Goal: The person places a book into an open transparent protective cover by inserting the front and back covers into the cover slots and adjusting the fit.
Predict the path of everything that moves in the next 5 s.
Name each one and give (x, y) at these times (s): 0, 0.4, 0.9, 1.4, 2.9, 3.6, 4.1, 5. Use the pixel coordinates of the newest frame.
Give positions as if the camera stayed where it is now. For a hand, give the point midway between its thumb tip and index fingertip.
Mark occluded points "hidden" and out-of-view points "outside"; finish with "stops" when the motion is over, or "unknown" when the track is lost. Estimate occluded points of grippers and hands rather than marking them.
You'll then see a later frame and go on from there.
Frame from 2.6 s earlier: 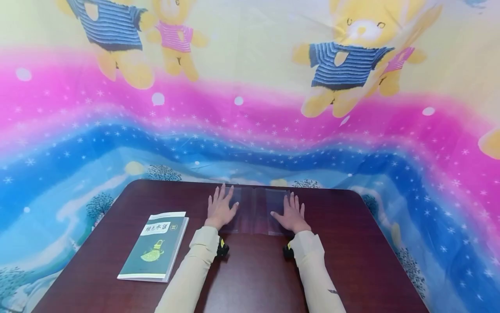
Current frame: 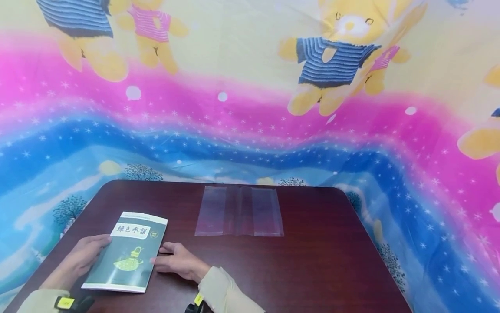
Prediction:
green paperback book: (127, 252) (130, 250) (133, 248) (149, 249) (215, 219) (237, 214) (248, 209) (260, 208)
left hand: (111, 239) (116, 233) (115, 233) (126, 239) (197, 211) (221, 204) (233, 199) (244, 203)
right hand: (157, 254) (152, 255) (158, 255) (174, 247) (234, 219) (256, 214) (268, 209) (279, 207)

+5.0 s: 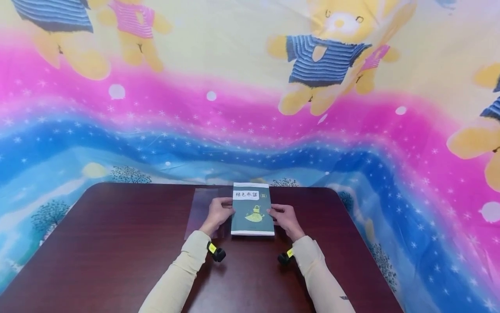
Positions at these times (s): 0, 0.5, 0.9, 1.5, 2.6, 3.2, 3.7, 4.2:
left hand: (236, 205) (238, 209) (235, 219) (236, 220) (214, 207) (209, 213) stops
right hand: (271, 208) (272, 209) (270, 212) (270, 213) (263, 216) (260, 217) (260, 209) (260, 194)

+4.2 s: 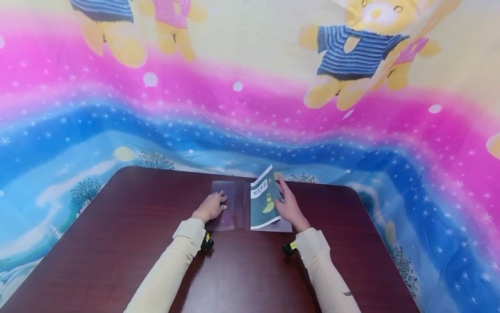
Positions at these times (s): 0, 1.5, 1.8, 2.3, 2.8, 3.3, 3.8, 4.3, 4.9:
right hand: (279, 187) (255, 189) (254, 189) (248, 189) (245, 189) (241, 192) (241, 197) (241, 200) (242, 202)

